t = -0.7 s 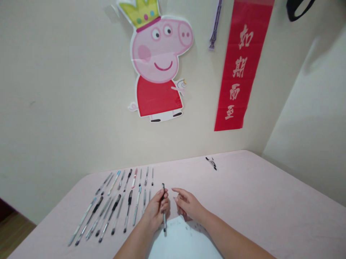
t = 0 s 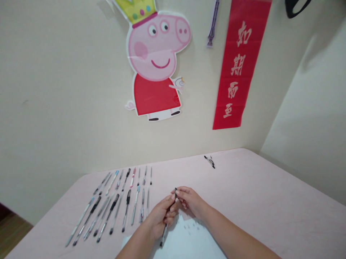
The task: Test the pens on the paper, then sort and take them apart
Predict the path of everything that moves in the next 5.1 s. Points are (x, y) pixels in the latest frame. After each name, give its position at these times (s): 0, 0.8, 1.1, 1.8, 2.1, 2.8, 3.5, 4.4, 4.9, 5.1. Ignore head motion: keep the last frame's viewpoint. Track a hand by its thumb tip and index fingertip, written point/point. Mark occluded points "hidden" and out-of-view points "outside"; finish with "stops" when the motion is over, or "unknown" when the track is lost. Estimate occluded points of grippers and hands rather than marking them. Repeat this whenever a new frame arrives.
clear pen with black grip: (168, 218) (170, 220) (170, 217) (171, 213) (173, 216) (172, 216) (172, 215) (172, 214) (169, 209) (170, 209)
pen cap with black clip: (175, 194) (183, 188) (185, 188) hidden hidden hidden hidden hidden hidden hidden
small silver pen tip cone: hidden (174, 195) (173, 193) (175, 192) hidden hidden hidden (181, 189) (183, 193) hidden
right hand: (175, 191)/(172, 194) (182, 185)/(184, 190) (186, 189)/(187, 193) (176, 190)/(178, 194) (174, 193)/(177, 197) (174, 192)/(177, 196) (174, 193)/(177, 196) (181, 184)/(179, 185) (182, 195)/(178, 192) (181, 197)/(178, 198)

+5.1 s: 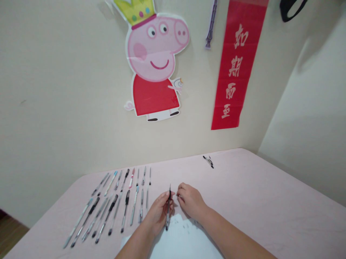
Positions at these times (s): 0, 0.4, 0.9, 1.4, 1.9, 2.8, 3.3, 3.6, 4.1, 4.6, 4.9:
clear pen with black grip: (169, 209) (167, 210) (166, 209) (168, 205) (173, 211) (175, 206) (175, 203) (176, 206) (173, 195) (174, 192) (176, 188)
left hand: (171, 192)/(173, 194) (171, 192)/(173, 194) (171, 191)/(173, 195) (173, 193)/(172, 189) (179, 199)/(179, 197) (176, 204)/(177, 195) (176, 200)/(177, 192) (174, 198)/(175, 189) (168, 195)/(170, 190) stops
right hand: (180, 196)/(177, 197) (180, 198)/(176, 199) (176, 199)/(168, 189) (179, 193)/(172, 186) (185, 184)/(181, 177) (186, 188)/(179, 181) (186, 190)/(178, 185) (183, 191)/(177, 188) (178, 204)/(171, 190) (178, 200)/(169, 192) (179, 194)/(172, 188)

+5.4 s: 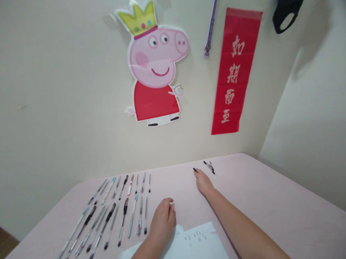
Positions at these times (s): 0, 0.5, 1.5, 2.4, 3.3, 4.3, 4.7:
clear pen with black grip: (197, 172) (198, 165) (197, 164) (201, 168) stops
slim translucent pen: (146, 214) (146, 214) (146, 214) (146, 214) hidden (179, 212) (180, 215)
small black pen end plug: (145, 231) (145, 231) (145, 231) hidden hidden (154, 220) (151, 227)
left hand: (172, 206)/(174, 203) (173, 208)/(177, 206) (173, 208)/(176, 206) (163, 206)/(167, 202) (149, 208)/(156, 201) (173, 216)/(180, 213) (178, 214)/(179, 217)
right hand: (199, 178)/(193, 172) (200, 170)/(196, 165) (198, 169)/(195, 166) (195, 196)/(187, 192) (194, 198)/(187, 195) (187, 207)/(182, 207) (185, 212)/(179, 211)

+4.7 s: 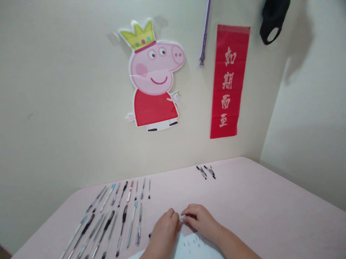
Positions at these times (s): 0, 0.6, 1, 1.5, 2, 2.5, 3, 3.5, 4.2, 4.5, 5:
slim translucent pen: (179, 219) (177, 222) (178, 222) (176, 221) (171, 219) (168, 210) (171, 212) stops
small black pen end plug: (150, 235) (149, 238) (149, 239) (147, 239) (147, 241) (168, 227) (186, 214) (187, 209) stops
left hand: (178, 221)/(180, 225) (180, 222)/(181, 226) (181, 222)/(180, 226) (181, 221)/(179, 222) (176, 220)/(175, 220) (174, 209)/(178, 214) (169, 204)/(172, 205) (171, 207)/(173, 205) stops
right hand: (186, 219)/(180, 218) (185, 220)/(180, 221) (185, 220)/(182, 222) (186, 219)/(182, 220) (188, 212)/(186, 212) (189, 214)/(185, 211) (189, 204)/(189, 210) (186, 206)/(191, 217) stops

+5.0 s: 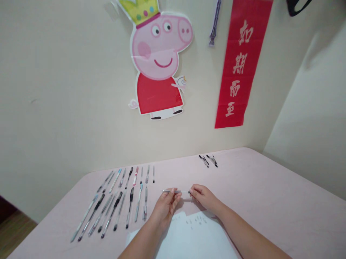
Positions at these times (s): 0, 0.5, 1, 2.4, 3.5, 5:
right hand: (188, 190)/(192, 197) (189, 189)/(191, 198) (187, 194)/(189, 193) (191, 193)/(191, 192) (190, 191)/(190, 195) (188, 198)/(183, 196)

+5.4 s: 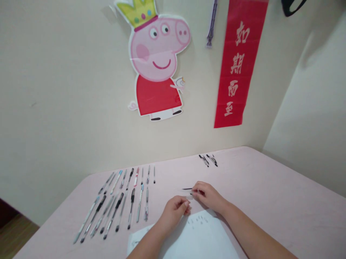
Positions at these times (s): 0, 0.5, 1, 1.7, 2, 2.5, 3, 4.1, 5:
thin black ink refill: (188, 189) (189, 188) (186, 189) (183, 184) (186, 173) (193, 159) (196, 158) stops
left hand: (191, 201)/(190, 205) (190, 207)/(193, 215) (190, 209)/(194, 214) (189, 210)/(193, 214) (190, 210)/(194, 214) (190, 209)/(193, 214) (190, 209)/(194, 213) (189, 211)/(193, 215) (161, 192)/(157, 182)
right hand: (195, 195)/(192, 195) (200, 198)/(198, 198) (195, 199)/(187, 187) (192, 192)/(182, 187) (193, 181)/(185, 175) (196, 168)/(192, 161) (198, 164)/(194, 158) (190, 188)/(182, 184) (187, 197)/(178, 189)

